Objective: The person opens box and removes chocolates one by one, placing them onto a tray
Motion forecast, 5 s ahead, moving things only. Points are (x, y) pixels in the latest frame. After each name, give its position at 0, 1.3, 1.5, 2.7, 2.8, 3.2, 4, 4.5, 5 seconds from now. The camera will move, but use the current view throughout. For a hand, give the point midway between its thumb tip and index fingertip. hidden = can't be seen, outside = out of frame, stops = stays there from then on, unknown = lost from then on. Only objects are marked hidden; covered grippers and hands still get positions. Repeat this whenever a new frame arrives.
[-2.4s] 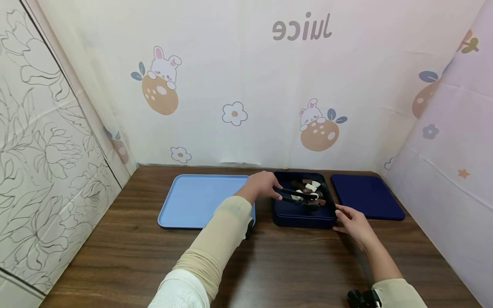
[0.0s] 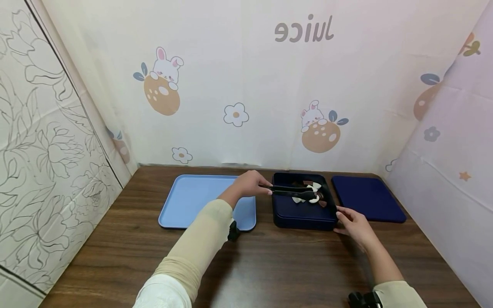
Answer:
black kitchen tongs: (288, 191) (252, 183) (246, 183) (216, 189) (216, 189) (216, 190) (219, 185) (227, 185) (237, 184)
brown rectangular chocolate: (314, 193) (279, 179) (273, 178) (239, 183) (239, 183) (239, 184) stops
left hand: (280, 191) (244, 187) (238, 187) (211, 194) (211, 195) (211, 195) (216, 191) (223, 190) (234, 189)

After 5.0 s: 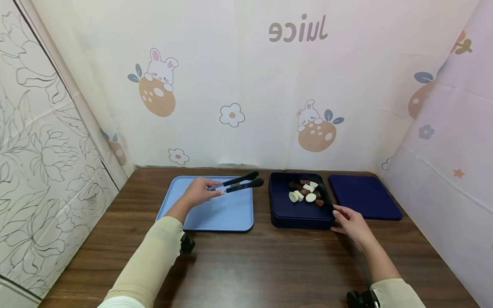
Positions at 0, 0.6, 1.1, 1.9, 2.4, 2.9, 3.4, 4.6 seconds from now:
black kitchen tongs: (233, 185) (248, 184) (261, 186) (273, 189) (275, 190) (276, 191) (278, 193) (279, 195)
left hand: (231, 190) (244, 188) (255, 189) (269, 192) (272, 192) (274, 192) (277, 194) (277, 196)

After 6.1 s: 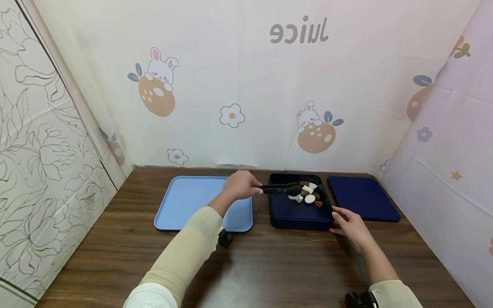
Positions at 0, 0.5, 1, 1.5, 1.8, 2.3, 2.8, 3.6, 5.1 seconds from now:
black kitchen tongs: (276, 188) (266, 186) (257, 183) (242, 183) (232, 185) (219, 189) (212, 194) (206, 201) (211, 195)
round white chocolate: (293, 196) (287, 192) (279, 187) (265, 184) (255, 184) (241, 189) (234, 194) (227, 201) (227, 200)
left hand: (271, 190) (262, 188) (252, 186) (237, 186) (227, 189) (214, 194) (207, 199) (200, 207) (206, 202)

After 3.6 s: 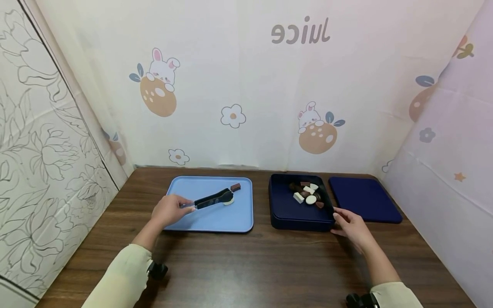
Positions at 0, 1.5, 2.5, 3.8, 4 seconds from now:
black kitchen tongs: (207, 201) (212, 195) (229, 192) (264, 192) (269, 190)
left hand: (201, 207) (207, 202) (224, 198) (257, 196) (262, 194)

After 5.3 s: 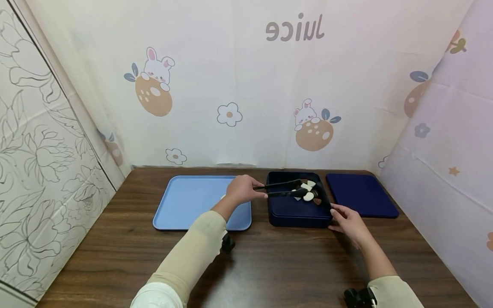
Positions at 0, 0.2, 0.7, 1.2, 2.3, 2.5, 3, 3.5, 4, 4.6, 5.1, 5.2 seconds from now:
black kitchen tongs: (277, 189) (278, 189) (279, 190) (281, 193) (281, 193) (281, 192) (279, 190) (274, 187) (268, 187) (254, 184) (235, 186) (231, 187)
white rectangular chocolate: (297, 196) (297, 196) (297, 196) (297, 196) (297, 194) (298, 193) (297, 189) (294, 185) (289, 184) (275, 180) (258, 179) (254, 179)
left hand: (274, 192) (274, 192) (276, 194) (279, 195) (279, 196) (278, 195) (276, 193) (271, 190) (264, 191) (249, 189) (230, 192) (226, 192)

